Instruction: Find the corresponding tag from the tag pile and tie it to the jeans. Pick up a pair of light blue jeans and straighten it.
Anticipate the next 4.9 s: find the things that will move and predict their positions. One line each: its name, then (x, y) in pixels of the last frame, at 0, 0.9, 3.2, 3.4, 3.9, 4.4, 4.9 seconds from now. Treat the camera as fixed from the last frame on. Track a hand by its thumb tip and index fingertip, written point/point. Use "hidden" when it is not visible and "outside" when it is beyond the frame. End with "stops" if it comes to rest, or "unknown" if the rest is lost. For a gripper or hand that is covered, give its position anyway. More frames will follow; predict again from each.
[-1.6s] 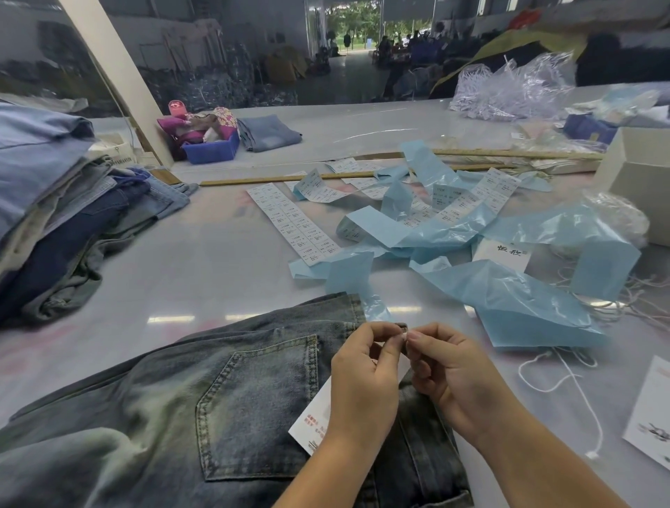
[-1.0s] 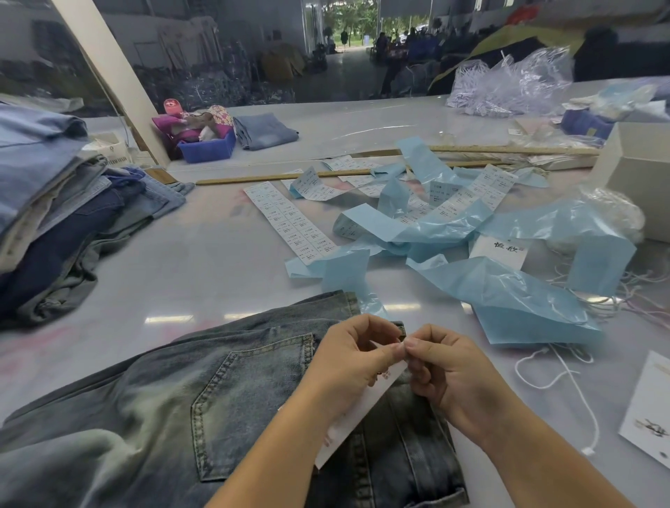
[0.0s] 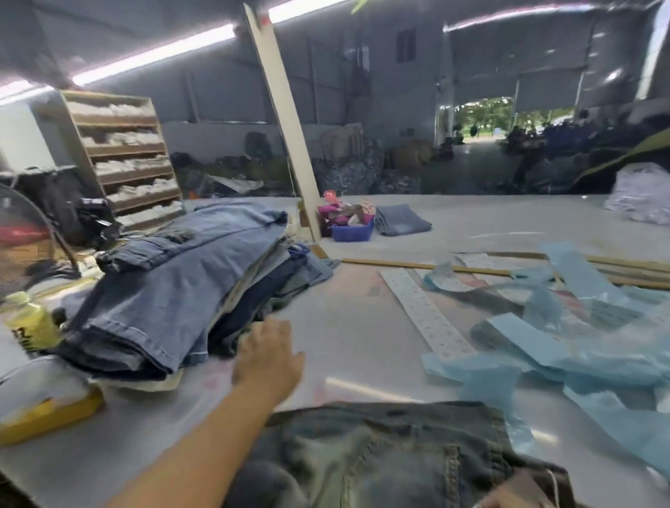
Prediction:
light blue jeans with camouflage pocket flap: (173, 291) hidden (423, 476) (419, 481) (392, 490) (393, 486) outside

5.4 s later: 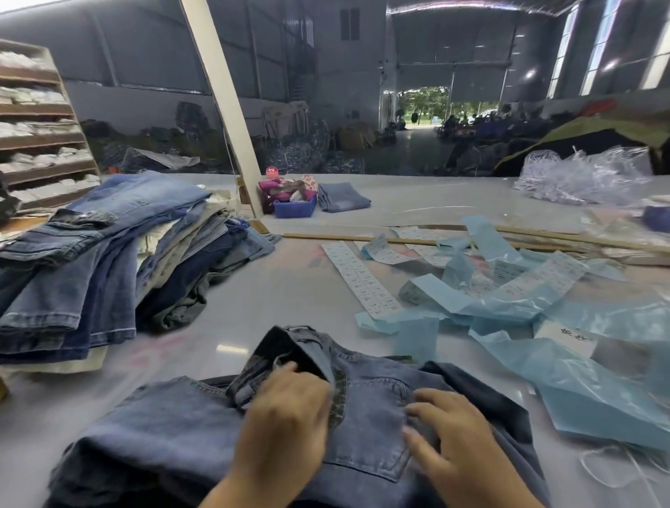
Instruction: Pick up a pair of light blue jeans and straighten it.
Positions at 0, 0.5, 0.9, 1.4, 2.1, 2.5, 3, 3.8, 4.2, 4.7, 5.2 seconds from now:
light blue jeans with camouflage pocket flap: (340, 435) (326, 426) (315, 450) (302, 440) (302, 456) (300, 444) (300, 458) (287, 451) (288, 454) (288, 458) (294, 455)
left hand: (314, 408)/(322, 411) (404, 471)/(371, 463) (304, 457)/(274, 449) (314, 395)/(289, 408) (270, 398)/(273, 403) (308, 398)/(306, 419) (312, 403)/(313, 391) (313, 431)/(308, 414) (306, 423)/(308, 405) (299, 418)/(304, 401) (292, 414)/(297, 401)
right hand: (394, 431)/(392, 412) (409, 428)/(391, 412) (373, 417)/(360, 379) (336, 350)/(320, 350) (351, 384)/(327, 353) (301, 390)/(317, 429) (323, 435)/(316, 433) (301, 431)/(320, 432) (340, 435)/(320, 419) (311, 443)/(303, 458) (323, 442)/(310, 445)

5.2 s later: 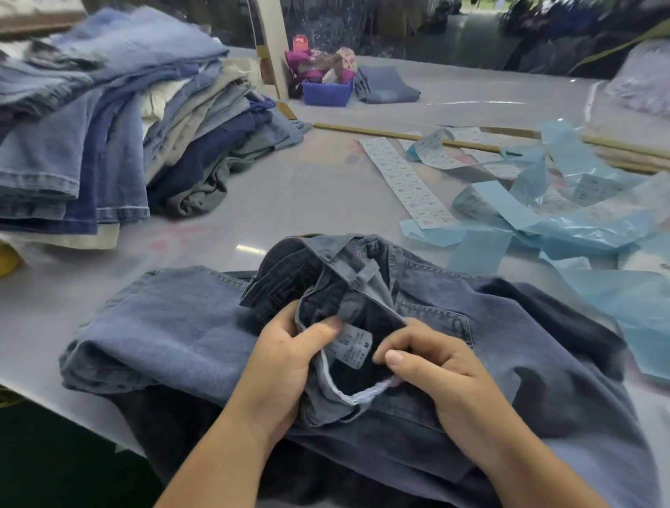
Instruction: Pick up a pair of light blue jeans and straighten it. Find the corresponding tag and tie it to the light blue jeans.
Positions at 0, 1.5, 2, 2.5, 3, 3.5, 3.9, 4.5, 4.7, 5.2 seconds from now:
light blue jeans with camouflage pocket flap: (356, 372) (493, 263) stops
strip of white stickers on blue backing: (410, 189) (410, 189) (446, 194) (455, 198) (447, 193) (432, 198) (424, 224) (430, 219) (422, 207) (406, 211)
left hand: (342, 321)/(345, 307) (486, 238)/(471, 200) (514, 227)/(514, 221) (520, 226)/(519, 217) (514, 224)/(509, 229) (515, 225)/(504, 227) (513, 260)/(500, 257) (494, 244)/(487, 254) (463, 216)/(468, 227) (502, 209)/(518, 192)
right hand: (384, 357)/(367, 359) (492, 270)/(499, 258) (546, 196)/(519, 212) (534, 248)/(520, 253) (550, 259)/(513, 239) (546, 271)/(500, 249) (495, 271)/(494, 265) (500, 278)/(483, 268) (496, 259)/(485, 253) (541, 211)/(535, 211)

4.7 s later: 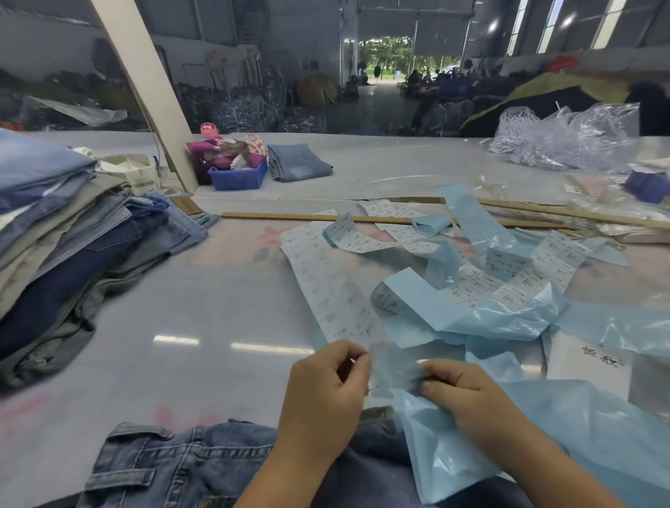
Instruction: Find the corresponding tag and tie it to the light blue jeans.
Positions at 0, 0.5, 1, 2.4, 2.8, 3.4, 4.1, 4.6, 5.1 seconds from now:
small white sticker: hidden (423, 344) outside (627, 379) (613, 379) (589, 373) hidden hidden hidden
white hang tag with black characters: (590, 366) (590, 366) (590, 366) (590, 366) (590, 366) (590, 366) (597, 373) (609, 369) outside
crumpled blue backing sheet: (597, 429) (597, 429) (597, 429) (526, 394) (519, 398) (531, 401) (634, 487) stops
left hand: (366, 356)/(372, 374) (402, 356)/(415, 336) outside (643, 411)/(615, 364) (636, 421)/(600, 373) (619, 419)/(580, 389) (627, 410)/(585, 389) (608, 396)/(600, 393) outside
right hand: (418, 389)/(402, 390) (450, 330)/(445, 327) outside outside/(594, 456) outside/(614, 486) (641, 503)/(613, 460) outside outside outside

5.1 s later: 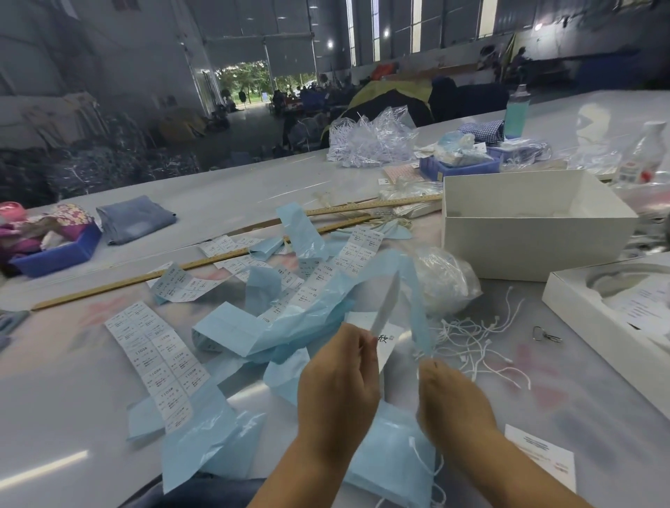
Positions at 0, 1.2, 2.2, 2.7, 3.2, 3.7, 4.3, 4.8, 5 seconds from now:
light blue jeans with camouflage pocket flap: (204, 494) (204, 494) (204, 494) (204, 494) (204, 494) (204, 494) (204, 494) outside outside
white hang tag with black characters: (385, 309) hidden hidden hidden hidden hidden outside outside outside
white tag string: (419, 356) hidden hidden outside outside outside outside outside outside
left hand: (376, 339)/(367, 353) outside outside outside outside outside outside outside outside
right hand: (433, 387)/(418, 374) outside outside outside outside outside outside outside outside

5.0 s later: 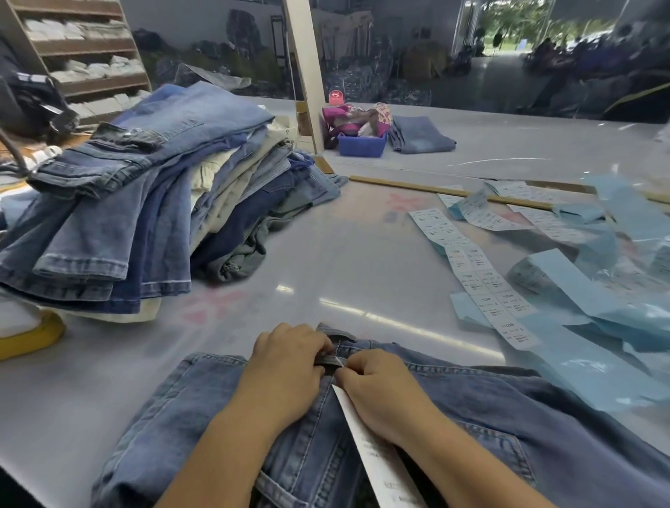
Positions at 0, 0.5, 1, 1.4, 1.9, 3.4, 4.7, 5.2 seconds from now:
light blue jeans with camouflage pocket flap: (340, 435) (346, 439) (355, 434) (365, 436) (367, 455) stops
white hang tag with black characters: (379, 458) (351, 466) (354, 461) (358, 462) (393, 487) (369, 468) (417, 448) (419, 458)
white tag string: (339, 361) (339, 361) (340, 361) (340, 361) (343, 373) (344, 362) (378, 356) (377, 364)
left hand: (325, 356)/(336, 343) (340, 354)/(341, 359) (328, 349)/(345, 354) (333, 369)/(351, 361) (326, 345)/(329, 354) (341, 360)/(343, 370) (371, 356)/(383, 360) (377, 365)/(380, 375)
right hand: (339, 369)/(358, 392) (341, 360)/(348, 385) (345, 366)/(350, 382) (342, 399)/(358, 405) (347, 386)/(362, 402) (358, 393)/(357, 398) (379, 359)/(375, 357) (381, 364)/(376, 365)

